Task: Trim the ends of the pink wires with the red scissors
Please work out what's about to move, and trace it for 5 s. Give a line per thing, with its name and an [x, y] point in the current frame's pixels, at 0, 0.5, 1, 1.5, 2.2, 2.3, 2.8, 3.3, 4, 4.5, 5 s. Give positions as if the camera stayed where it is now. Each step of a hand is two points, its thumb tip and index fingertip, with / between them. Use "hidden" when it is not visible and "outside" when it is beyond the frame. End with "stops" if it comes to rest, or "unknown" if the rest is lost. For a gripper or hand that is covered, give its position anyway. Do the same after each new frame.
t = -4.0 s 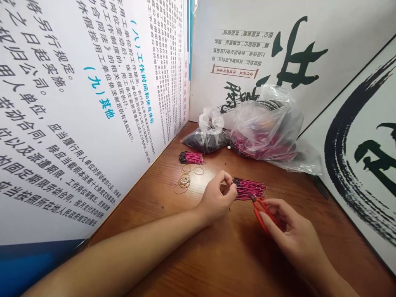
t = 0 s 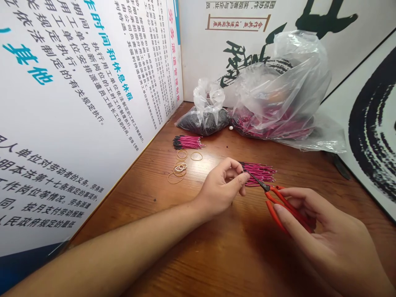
pink wire with black end: [238, 183] [240, 191] [239, 175] [237, 172] stops
left hand: [250, 175]/[240, 176] [244, 174]/[251, 176] [249, 175]/[243, 176] stops

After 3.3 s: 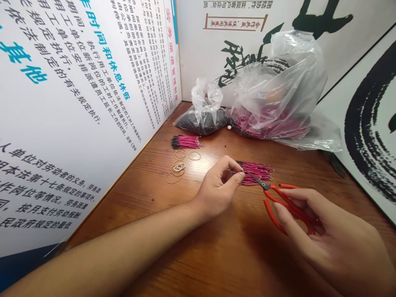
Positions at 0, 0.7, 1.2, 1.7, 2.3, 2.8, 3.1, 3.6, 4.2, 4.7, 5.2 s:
pink wire with black end: [235, 172] [235, 172] [236, 172] [235, 172] [236, 171] [235, 172] [236, 171] [234, 172] [233, 174] [234, 188] [237, 176]
right hand: [278, 206]/[277, 195] [274, 209]/[272, 198] [277, 209]/[277, 198] [278, 208]/[276, 198] [276, 208]/[275, 199] [273, 206]/[270, 200] [275, 208]/[272, 201] [278, 207]/[279, 198] [276, 207]/[275, 199] [275, 207]/[273, 200] [277, 208]/[277, 198]

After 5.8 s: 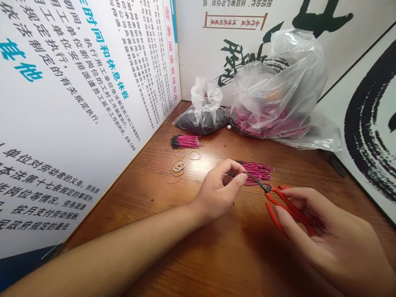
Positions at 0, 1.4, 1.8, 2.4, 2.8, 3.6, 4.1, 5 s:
pink wire with black end: [235, 183] [236, 174] stops

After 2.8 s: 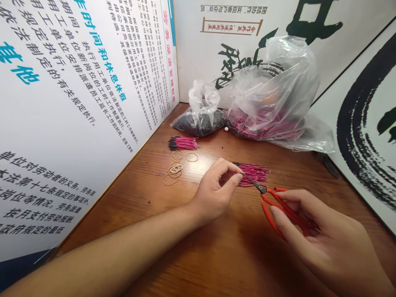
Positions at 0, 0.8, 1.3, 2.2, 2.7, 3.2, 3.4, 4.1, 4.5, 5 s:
red-handled scissors: [275, 202] [280, 201] [276, 202] [276, 203] [279, 203] [275, 202] [276, 202] [280, 198] [257, 214] [244, 221]
pink wire with black end: [235, 175] [234, 175] [234, 175] [234, 176] [234, 175] [234, 175] [234, 175] [233, 175] [228, 184] [219, 169]
left hand: [242, 176]/[241, 180] [241, 175]/[243, 179] [241, 174]/[243, 179] [240, 174]/[243, 180] [240, 175]/[243, 180] [240, 174]/[244, 179] [240, 174]/[245, 179] [240, 172]/[241, 177] [235, 166]/[232, 170] [222, 153]/[217, 155]
right hand: [273, 209]/[271, 203] [277, 209]/[277, 200] [274, 210]/[273, 204] [272, 212]/[273, 206] [277, 211]/[278, 204] [273, 210]/[274, 205] [271, 211]/[274, 206] [277, 204]/[278, 198] [257, 220]/[264, 224] [244, 226]/[255, 232]

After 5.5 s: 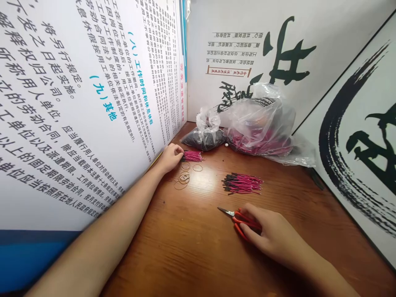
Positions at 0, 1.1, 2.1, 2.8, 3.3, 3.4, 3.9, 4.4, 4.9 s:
red-handled scissors: [241, 219] [264, 194] [244, 212] [256, 199] [253, 205] [258, 201] [261, 204] [259, 203] [252, 197]
pink wire with black end: hidden hidden [231, 205] [229, 187] [230, 185] [227, 184] [227, 187] [230, 182] [226, 179]
left hand: [183, 153]/[183, 154] [229, 192]/[230, 192] [226, 192]/[233, 192] [233, 189]/[232, 188] [234, 174]/[229, 176] [234, 175]/[231, 177] [232, 177]/[234, 182] [240, 182]/[234, 184] [233, 179]/[230, 181]
right hand: [240, 224]/[249, 229] [261, 198]/[262, 192] [245, 218]/[243, 215] [253, 202]/[253, 200] [251, 209]/[250, 205] [254, 206]/[254, 203] [260, 210]/[261, 199] [260, 211]/[258, 198] [253, 203]/[251, 192]

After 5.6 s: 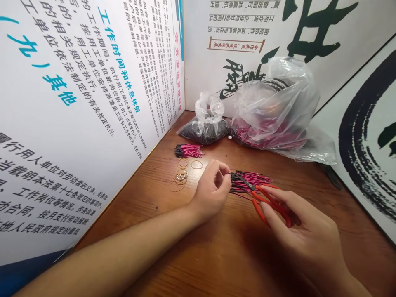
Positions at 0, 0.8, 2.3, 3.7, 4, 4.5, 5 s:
red-handled scissors: [262, 198] [266, 204] [265, 206] [268, 206] [267, 207] [271, 206] [267, 207]
pink wire with black end: [225, 177] [230, 181] stops
left hand: [230, 175]/[230, 177] [234, 181]/[234, 182] stops
right hand: [262, 206]/[259, 191] [266, 213]/[262, 196] [266, 214]/[262, 198] [271, 214]/[263, 197] [270, 214]/[264, 199] [273, 212]/[267, 197] [270, 214]/[264, 198]

